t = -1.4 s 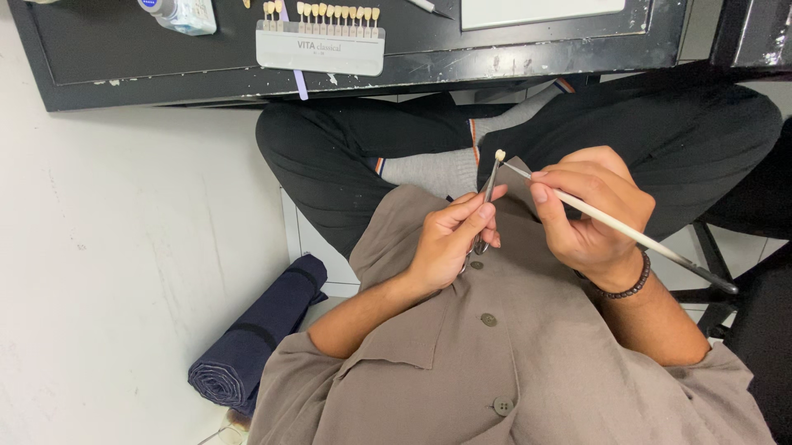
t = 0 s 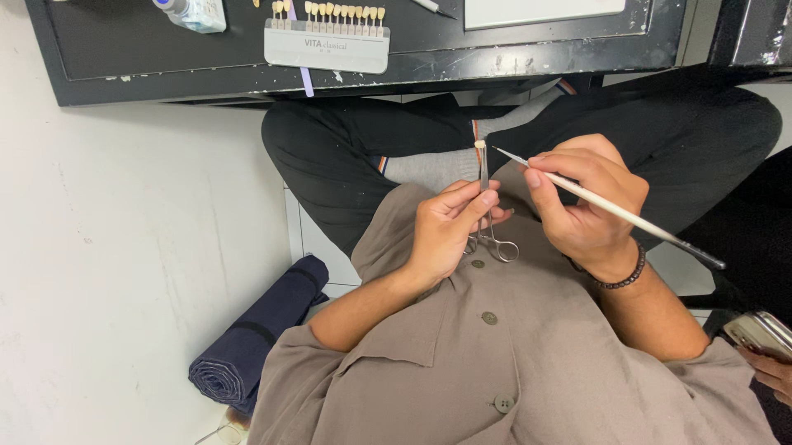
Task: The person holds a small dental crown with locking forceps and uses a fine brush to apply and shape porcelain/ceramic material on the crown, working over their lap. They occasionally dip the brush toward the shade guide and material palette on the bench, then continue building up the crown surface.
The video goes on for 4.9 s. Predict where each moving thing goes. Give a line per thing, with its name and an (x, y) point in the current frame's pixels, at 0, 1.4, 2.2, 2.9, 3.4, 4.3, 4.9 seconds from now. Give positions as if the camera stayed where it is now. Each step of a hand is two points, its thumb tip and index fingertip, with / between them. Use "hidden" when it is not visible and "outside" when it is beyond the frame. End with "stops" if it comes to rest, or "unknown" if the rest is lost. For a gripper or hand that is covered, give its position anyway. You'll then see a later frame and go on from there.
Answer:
metal locking forceps with dental crown: (484, 203) (491, 218) stops
fine white-handled brush: (609, 206) (663, 237) (664, 244) (663, 247) (664, 249) (664, 242) (623, 222)
left hand: (488, 196)/(499, 184) (480, 212)/(494, 198) (482, 215)/(497, 200) (481, 215)/(496, 200) (482, 215)/(498, 200) (483, 217)/(498, 200) (493, 212)/(500, 196)
right hand: (529, 165)/(539, 160) (578, 213)/(583, 217) (580, 213)/(586, 218) (584, 217)/(586, 220) (581, 218)/(583, 222) (584, 208)/(593, 210) (529, 182)/(548, 178)

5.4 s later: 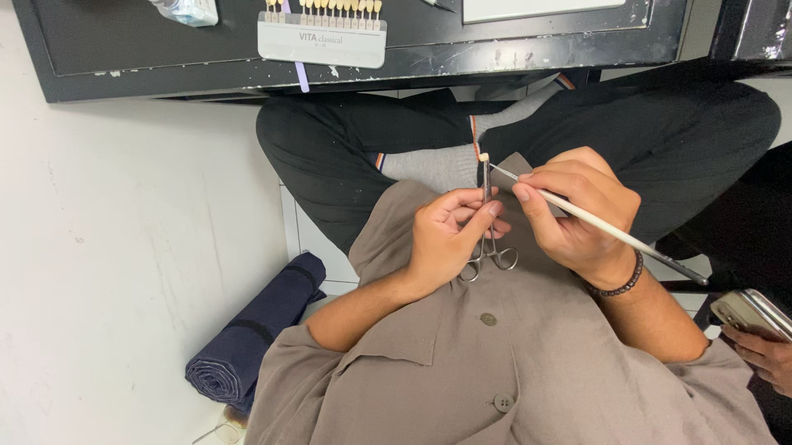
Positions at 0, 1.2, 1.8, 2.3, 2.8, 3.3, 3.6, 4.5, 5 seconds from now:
fine white-handled brush: (596, 222) (631, 221) (635, 217) (636, 218) (637, 207) (599, 229) (583, 228) (598, 227) (618, 224)
right hand: (513, 179)/(528, 177) (526, 177)/(543, 179) (528, 177)/(545, 180) (532, 174)/(551, 175) (533, 170)/(551, 172) (522, 183)/(541, 181) (511, 183)/(526, 183) (517, 178)/(533, 181) (536, 177)/(549, 177)

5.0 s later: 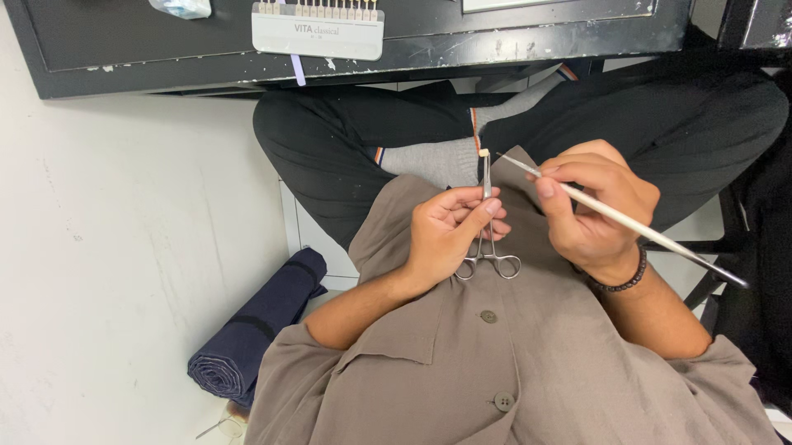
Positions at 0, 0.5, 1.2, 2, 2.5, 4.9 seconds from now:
metal locking forceps with dental crown: (488, 213) (444, 162) (470, 157) (475, 144) (494, 192) (455, 235)
fine white-handled brush: (621, 219) (553, 210) (563, 216) (545, 169) (546, 200) hidden
left hand: (490, 207)/(496, 192) (442, 151)/(445, 119) (464, 143)/(506, 129) (475, 135)/(481, 102) (495, 174)/(509, 157) (450, 215)/(466, 198)
right hand: (538, 171)/(551, 172) (500, 198)/(520, 199) (497, 207)/(538, 213) (494, 162)/(491, 164) (503, 183)/(489, 186) unknown

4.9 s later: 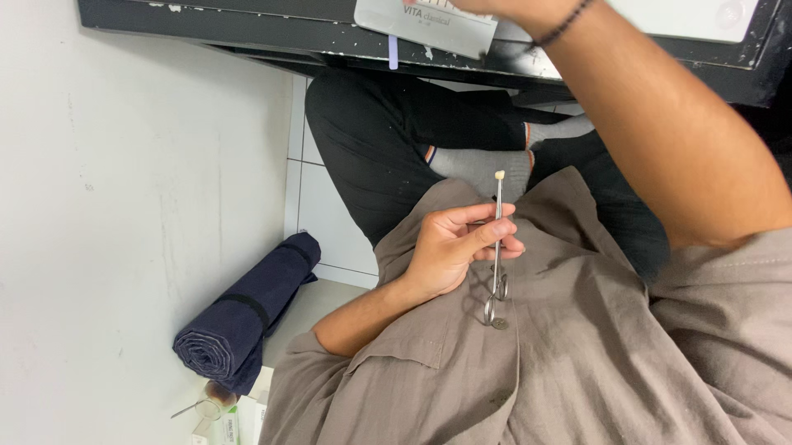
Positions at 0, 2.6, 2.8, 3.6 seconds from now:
metal locking forceps with dental crown: (497, 245) (493, 250) (501, 249) (519, 232)
left hand: (498, 225)/(512, 210) (493, 232)/(506, 213) (502, 230)/(515, 211) (528, 214)/(535, 192)

